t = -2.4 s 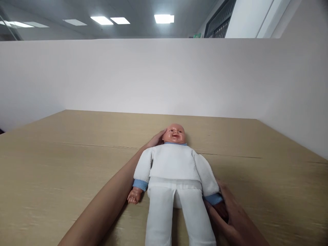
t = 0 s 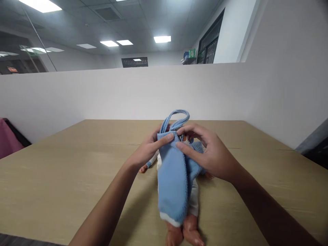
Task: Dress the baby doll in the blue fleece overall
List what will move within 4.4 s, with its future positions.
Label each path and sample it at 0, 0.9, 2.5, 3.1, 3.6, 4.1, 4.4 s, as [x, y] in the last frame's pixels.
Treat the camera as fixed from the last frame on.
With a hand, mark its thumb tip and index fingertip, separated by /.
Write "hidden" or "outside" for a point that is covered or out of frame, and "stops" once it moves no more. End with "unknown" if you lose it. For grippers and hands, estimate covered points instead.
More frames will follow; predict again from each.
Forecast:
blue fleece overall: [177, 171] [179, 148] [190, 154] [183, 150] [183, 154] [188, 159] [186, 157]
left hand: [174, 135]/[177, 128] [178, 126]/[171, 124] [180, 149]/[190, 131] [176, 134]/[175, 126] [173, 147]/[176, 143] [168, 148]/[171, 143] [171, 142]/[175, 141]
right hand: [176, 145]/[177, 136] [188, 134]/[179, 120] [193, 146]/[193, 138] [200, 143]/[195, 135] [188, 151]/[178, 136] [197, 153]/[186, 141] [203, 172]/[189, 163]

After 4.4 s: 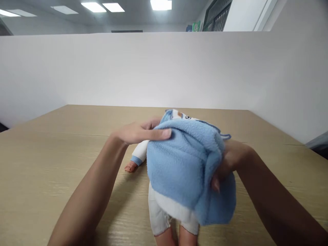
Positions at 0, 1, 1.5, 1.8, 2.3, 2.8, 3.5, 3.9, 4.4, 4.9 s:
blue fleece overall: [190, 167] [195, 203] [185, 230] [180, 213] [178, 219] [173, 225] [176, 194] [180, 197] [183, 200] [188, 201]
left hand: [166, 145]/[172, 140] [180, 200]/[182, 174] [171, 220]/[170, 204] [164, 197]/[166, 187] [160, 220]/[158, 202] [156, 229]/[156, 220] [150, 191]/[152, 187] [153, 197]/[150, 165] [187, 189]/[182, 169] [187, 191]/[188, 186]
right hand: [216, 197]/[192, 176] [187, 186]/[178, 162] [180, 222]/[178, 221] [182, 201]/[174, 190] [180, 224]/[181, 224] [172, 226]/[164, 204] [176, 206]/[172, 174] [188, 206]/[177, 175] [199, 202]/[186, 182] [205, 198]/[187, 181]

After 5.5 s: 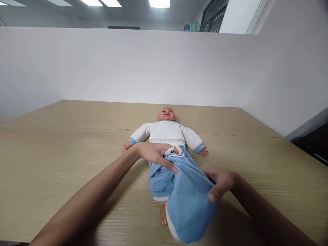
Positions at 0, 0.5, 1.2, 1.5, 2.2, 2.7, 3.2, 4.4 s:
blue fleece overall: [182, 186] [180, 179] [179, 168] [179, 166] [193, 201] [191, 201] [186, 198] [174, 173]
left hand: [180, 173]/[182, 176] [167, 186]/[178, 180] [176, 175]/[190, 161] [175, 180]/[191, 167] [187, 207]/[186, 183] [181, 203]/[182, 184] [180, 206]/[180, 181] [173, 174]/[169, 166]
right hand: [210, 201]/[188, 191] [203, 191]/[181, 180] [198, 177]/[184, 160] [191, 161]/[186, 152] unknown

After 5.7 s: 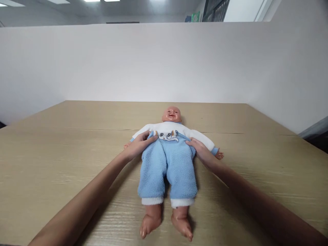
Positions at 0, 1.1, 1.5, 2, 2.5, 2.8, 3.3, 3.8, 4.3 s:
blue fleece overall: [168, 163] [173, 161] [174, 168] [173, 168] [173, 163] [174, 162] [175, 166] [175, 163] [177, 161]
left hand: [159, 136]/[158, 139] [152, 148]/[152, 147] [151, 146]/[151, 147] [155, 137]/[155, 140] [153, 135]/[157, 137] [155, 133]/[157, 139] [151, 132]/[152, 138] [149, 135]/[151, 133] [149, 138]/[150, 134]
right hand: [186, 139]/[186, 142] [193, 142]/[186, 146] [194, 148]/[189, 144] [191, 140]/[192, 144] [192, 139]/[186, 139] [192, 137]/[189, 135] [194, 136]/[195, 141] [151, 126]/[150, 125] [156, 122]/[152, 118]

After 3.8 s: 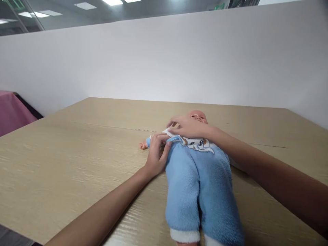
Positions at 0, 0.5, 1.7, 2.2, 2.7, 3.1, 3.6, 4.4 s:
right hand: [171, 130]/[170, 130] [177, 127]/[172, 122] [181, 131]/[182, 132] [184, 127]/[184, 127] [186, 123]/[183, 126] [189, 126]/[189, 128] [237, 165]/[236, 149] [218, 145]/[226, 139]

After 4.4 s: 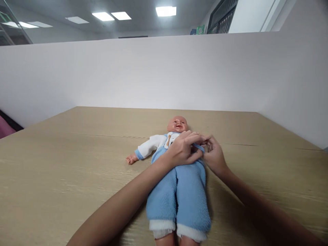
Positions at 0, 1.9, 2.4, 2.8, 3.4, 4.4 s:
left hand: [199, 150]/[205, 140] [187, 137]/[185, 135] [188, 135]/[186, 134] [164, 142]/[164, 139] [158, 150]/[157, 154] [206, 158]/[206, 141]

